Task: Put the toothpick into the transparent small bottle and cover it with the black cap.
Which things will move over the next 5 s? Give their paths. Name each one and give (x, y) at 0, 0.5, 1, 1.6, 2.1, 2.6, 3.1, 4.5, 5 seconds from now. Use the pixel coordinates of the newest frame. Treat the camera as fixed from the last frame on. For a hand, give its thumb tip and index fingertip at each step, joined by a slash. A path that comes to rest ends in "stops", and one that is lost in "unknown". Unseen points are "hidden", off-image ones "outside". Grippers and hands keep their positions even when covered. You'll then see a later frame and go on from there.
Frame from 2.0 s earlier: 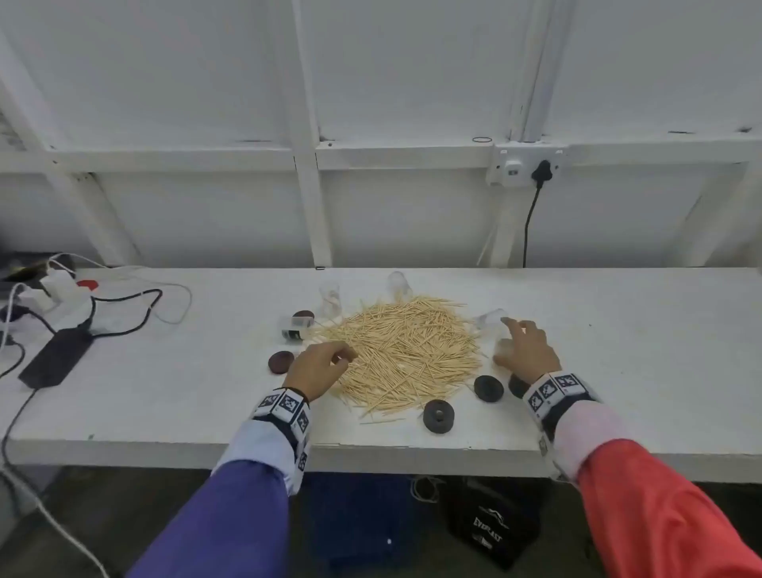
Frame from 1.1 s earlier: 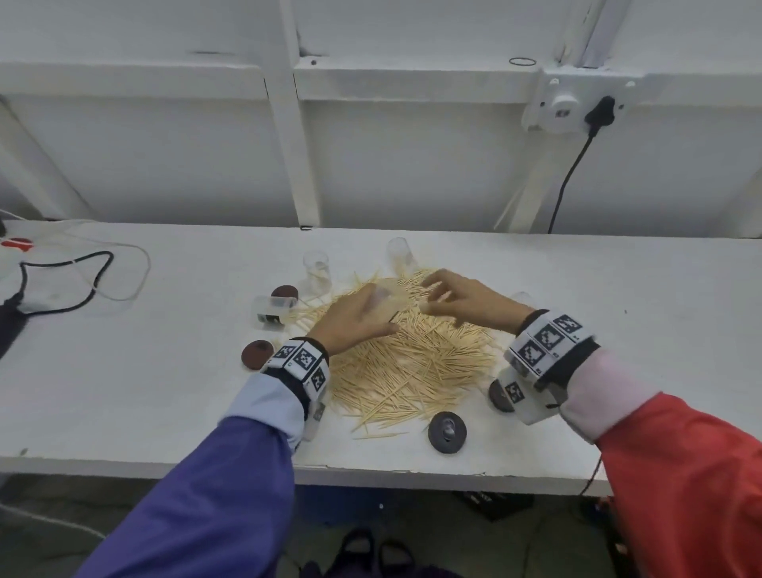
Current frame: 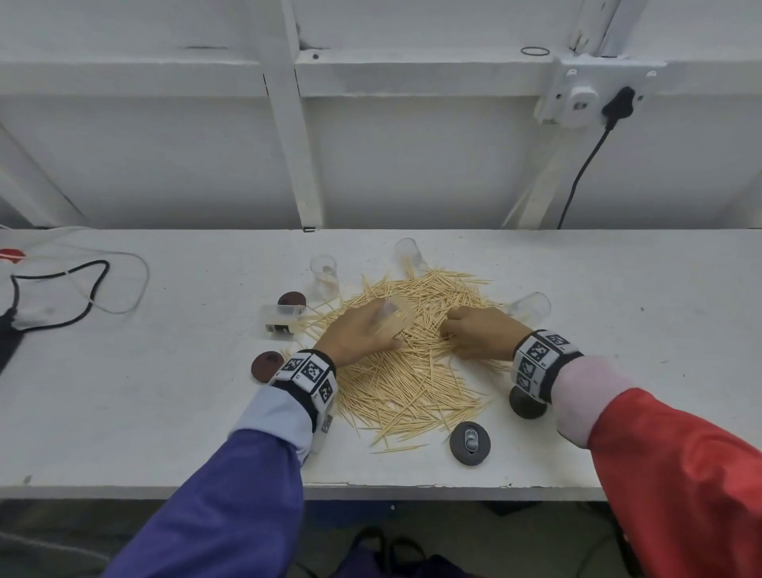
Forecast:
small transparent bottle with black label: (393, 316) (388, 316) (380, 312) (386, 305) (389, 298) (395, 302) (393, 303) (380, 301) (387, 303)
small bunch of toothpicks: hidden hidden (437, 307) (428, 288) (418, 291) (412, 292) (409, 294) hidden hidden
left hand: (407, 341)/(396, 308) (387, 333)/(386, 300) (371, 327)/(378, 295) (385, 322)/(383, 290) (394, 319)/(388, 288) (399, 319)/(392, 295) (402, 318)/(387, 293) (390, 318)/(380, 290) (390, 324)/(386, 293)
right hand: (456, 350)/(443, 334) (446, 330)/(450, 330) (448, 308)/(448, 309) (439, 294)/(448, 297) (428, 301)/(437, 302) (436, 295)/(427, 295) (416, 303)/(403, 289) (404, 277)/(402, 273) (407, 291)/(407, 286)

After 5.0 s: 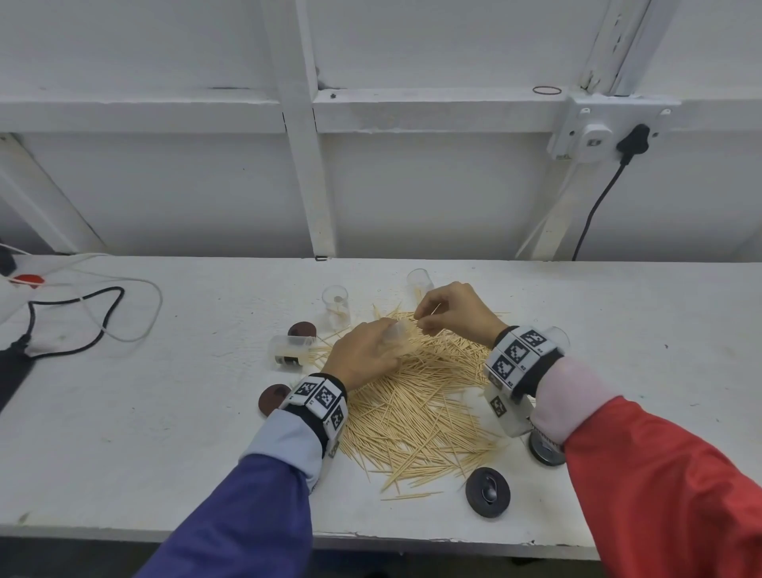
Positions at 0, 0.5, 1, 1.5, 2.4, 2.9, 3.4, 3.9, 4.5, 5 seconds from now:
small bunch of toothpicks: hidden hidden hidden hidden hidden hidden hidden (428, 325) (419, 312) (413, 326)
left hand: (402, 359)/(398, 326) (404, 358)/(400, 327) (386, 359)/(378, 298) (384, 355)/(384, 307) (386, 350)/(390, 315) (383, 350)/(386, 315) (379, 351)/(383, 316) (381, 353)/(384, 317) (392, 344)/(385, 309) (394, 344)/(385, 311)
right hand: (420, 324)/(420, 320) (399, 320)/(400, 323) (401, 339)/(405, 313) (399, 353)/(398, 323) (403, 331)/(404, 319) (433, 363)/(423, 349) (428, 346)/(431, 340) (431, 326)/(442, 336) (419, 317)/(432, 327) (410, 334)/(424, 342)

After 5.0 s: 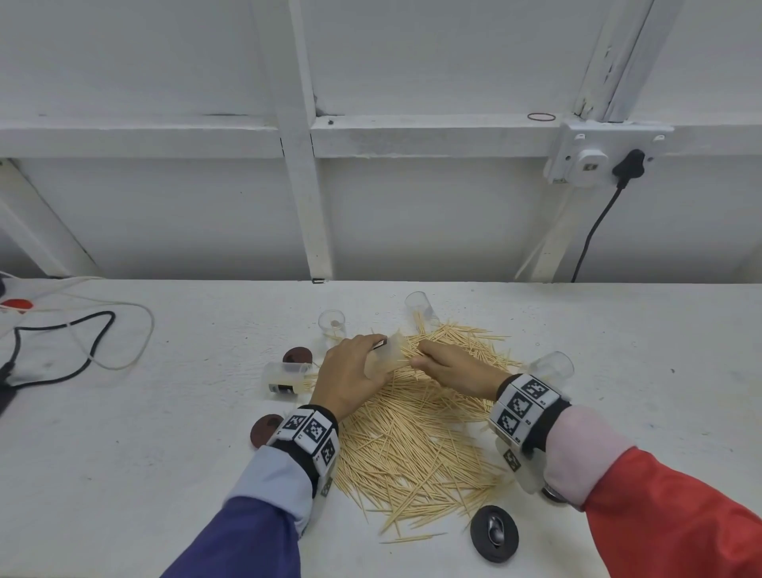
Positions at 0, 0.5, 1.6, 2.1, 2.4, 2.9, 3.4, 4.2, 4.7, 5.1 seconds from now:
small transparent bottle with black label: (385, 355) (385, 358) (384, 356) (391, 359) (392, 357) (392, 355) (393, 351) (394, 358) (398, 360) (399, 366)
left hand: (393, 371)/(383, 336) (390, 374)/(380, 339) (392, 373)/(384, 336) (395, 377)/(390, 338) (401, 372)/(388, 334) (398, 373)/(389, 334) (398, 374)/(385, 324) (396, 376)/(390, 341) (404, 377)/(394, 344) (403, 380)/(394, 347)
right hand: (409, 360)/(424, 369) (417, 364)/(432, 371) (418, 365)/(431, 367) (418, 364)/(415, 352) (419, 350)/(412, 341) (417, 348)/(409, 332) (410, 363)/(404, 337) (418, 351)/(418, 337) (462, 398)/(445, 363) (452, 402)/(464, 346)

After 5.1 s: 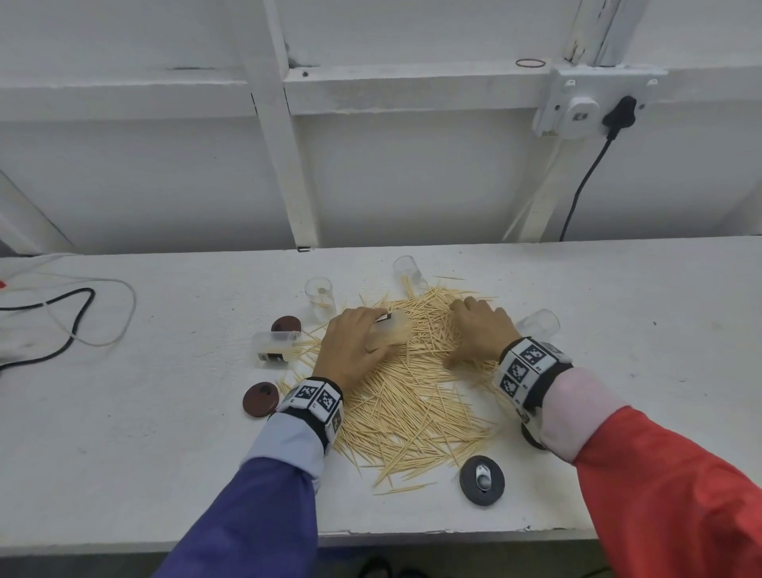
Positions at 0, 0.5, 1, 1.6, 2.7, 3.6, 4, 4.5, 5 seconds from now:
small bunch of toothpicks: hidden hidden hidden (421, 326) (416, 315) (409, 316) (406, 313) stops
right hand: (441, 362)/(453, 308) (438, 353)/(446, 328) (434, 345)/(442, 341) (422, 336)/(434, 330) (426, 318)/(436, 322) (422, 329)/(407, 307) (413, 320)/(410, 308) (422, 316)/(413, 308) (420, 306)/(411, 298)

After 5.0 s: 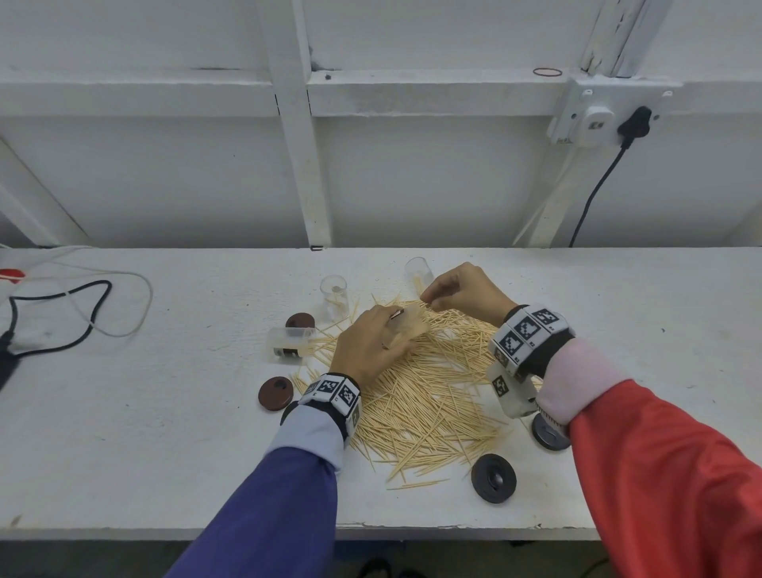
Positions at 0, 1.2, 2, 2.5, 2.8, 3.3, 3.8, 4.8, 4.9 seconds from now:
small bunch of toothpicks: hidden hidden hidden hidden hidden hidden (436, 330) (423, 316) (422, 315)
left hand: (416, 340)/(399, 309) (401, 345)/(394, 298) (409, 340)/(407, 304) stops
right hand: (434, 306)/(425, 298) (426, 343)/(425, 309) (428, 336)/(425, 316) (424, 331)/(422, 312) (444, 353)/(440, 323) (441, 342)/(437, 339) (443, 335)/(449, 344) (429, 320)/(439, 331) (429, 318)/(440, 327)

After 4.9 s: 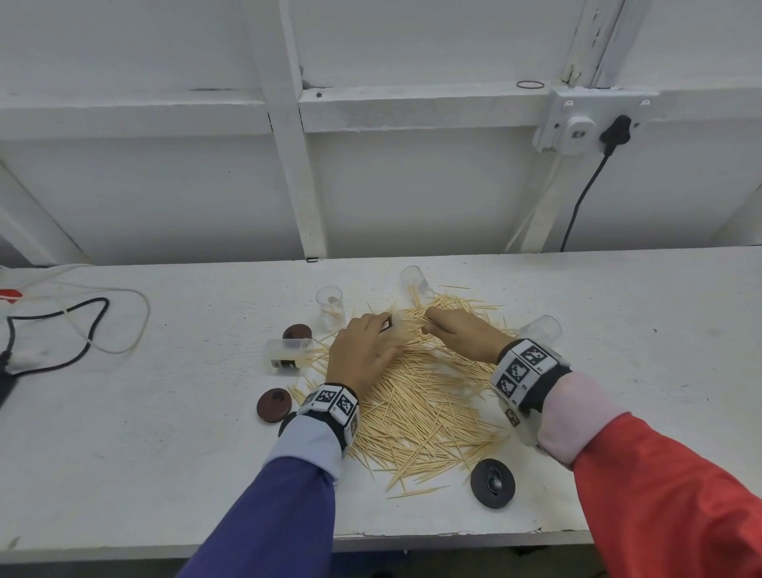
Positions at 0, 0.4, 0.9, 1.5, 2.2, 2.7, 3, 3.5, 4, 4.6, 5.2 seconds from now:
right hand: (424, 325)/(435, 334) (424, 330)/(421, 322) (416, 320)/(413, 314) (422, 316)/(415, 312) (418, 321)/(412, 316) (422, 314)/(416, 311) (401, 338)/(400, 315) (411, 345)/(409, 313) (411, 355)/(410, 318) (448, 336)/(440, 314) (471, 342)/(458, 335)

